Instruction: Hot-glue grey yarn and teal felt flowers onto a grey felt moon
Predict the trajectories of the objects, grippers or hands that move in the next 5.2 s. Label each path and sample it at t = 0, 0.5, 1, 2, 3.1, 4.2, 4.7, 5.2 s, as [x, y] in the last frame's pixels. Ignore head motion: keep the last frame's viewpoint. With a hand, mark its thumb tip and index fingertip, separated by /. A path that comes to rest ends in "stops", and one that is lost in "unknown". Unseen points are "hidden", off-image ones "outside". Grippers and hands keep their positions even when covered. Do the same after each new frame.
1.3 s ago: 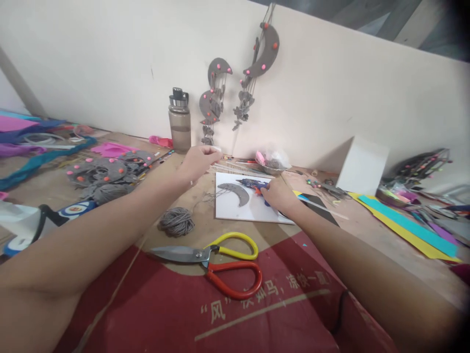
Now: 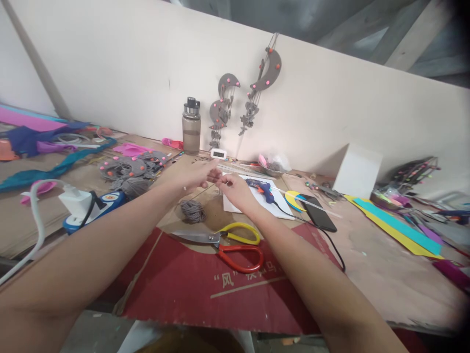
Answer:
red and yellow scissors: [222, 242] [222, 242] [222, 242] [222, 242] [222, 242] [222, 242] [220, 241] [239, 211]
grey yarn strand: [217, 180] [225, 180] [228, 180] [227, 181] [218, 178] [220, 184] [208, 189] [204, 182]
right hand: [219, 183]/[218, 187] [229, 175]/[226, 181] [232, 173]/[231, 175] [237, 172]/[234, 169] [228, 184]/[226, 189] [226, 184]/[225, 187] [245, 252]/[224, 235] [237, 224]/[234, 223]

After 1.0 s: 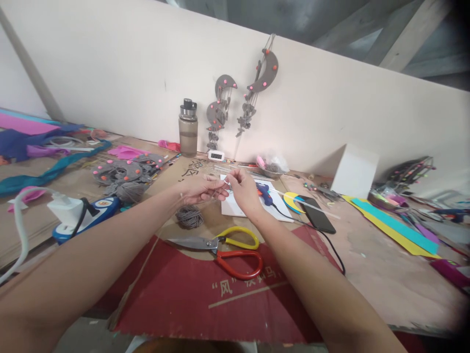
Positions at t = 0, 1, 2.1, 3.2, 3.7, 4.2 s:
red and yellow scissors: [220, 247] [220, 247] [220, 247] [220, 247] [218, 247] [237, 217]
grey yarn strand: [225, 183] [224, 184] [216, 182] [217, 187] [205, 193] [201, 185]
left hand: [228, 184]/[228, 190] [221, 190]/[219, 195] unknown
right hand: [230, 176]/[229, 178] [235, 175]/[231, 172] [225, 187]/[223, 192] [223, 187]/[222, 190] [244, 258]/[222, 240] [235, 230]/[232, 228]

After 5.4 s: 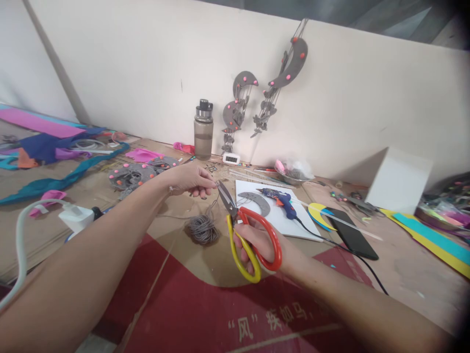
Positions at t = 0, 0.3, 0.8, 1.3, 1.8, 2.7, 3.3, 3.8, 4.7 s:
blue hot glue gun: [280, 200] [280, 200] [280, 200] [280, 200] [280, 200] [280, 200] [282, 198] [285, 195] [305, 196]
red and yellow scissors: [241, 224] [241, 223] [220, 254] [204, 269] stops
grey yarn strand: [217, 194] [217, 194] [211, 181] [247, 203] [258, 212] [273, 202] [263, 208] [262, 214] [267, 214]
left hand: [220, 187]/[213, 191] [220, 188]/[213, 192] [211, 169]/[209, 177] [252, 201]/[241, 206] [269, 209]/[259, 213] [273, 202]/[269, 205] [266, 207]/[263, 211] [262, 213]/[260, 216] [267, 210]/[265, 214]
right hand: [234, 230]/[239, 243] [235, 232]/[240, 247] [227, 272]/[221, 259] [252, 210]/[250, 185] [266, 209]/[265, 204] [280, 199]/[281, 209] [292, 203]/[295, 202] [295, 206]/[294, 207] [303, 210]/[303, 205]

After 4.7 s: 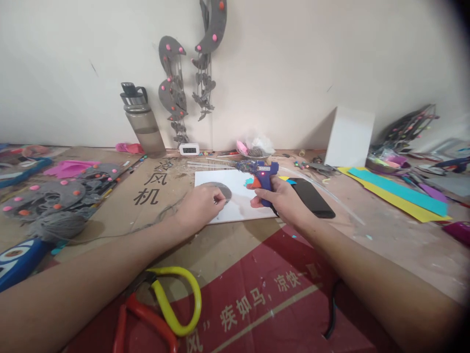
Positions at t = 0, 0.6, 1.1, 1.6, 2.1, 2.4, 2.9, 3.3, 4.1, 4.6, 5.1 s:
blue hot glue gun: [258, 175] [254, 183] [254, 180] [253, 183] [252, 183] [251, 183] [248, 184] [243, 183] [242, 187] stops
grey felt moon: [222, 188] [220, 188] [217, 189] [214, 185] [214, 184] [211, 181] stops
white work board: [236, 200] [235, 199] [229, 201] stops
grey yarn strand: [224, 203] [220, 204] [219, 198] [218, 200] [218, 201] [214, 198] [214, 196] [214, 196] [215, 191] stops
left hand: [222, 199]/[223, 203] [219, 204]/[219, 211] [216, 197]/[216, 201] [216, 200]/[215, 205] [215, 202]/[215, 208] [211, 197]/[211, 202] [211, 195]/[210, 199] [210, 196]/[210, 201] [212, 191]/[211, 197] stops
right hand: [255, 190]/[257, 184] [253, 198]/[257, 194] [254, 195]/[254, 190] [254, 198]/[253, 192] [254, 198]/[252, 192] [253, 198]/[252, 192] [250, 197]/[248, 192] [246, 196]/[244, 193] [245, 198]/[243, 195] stops

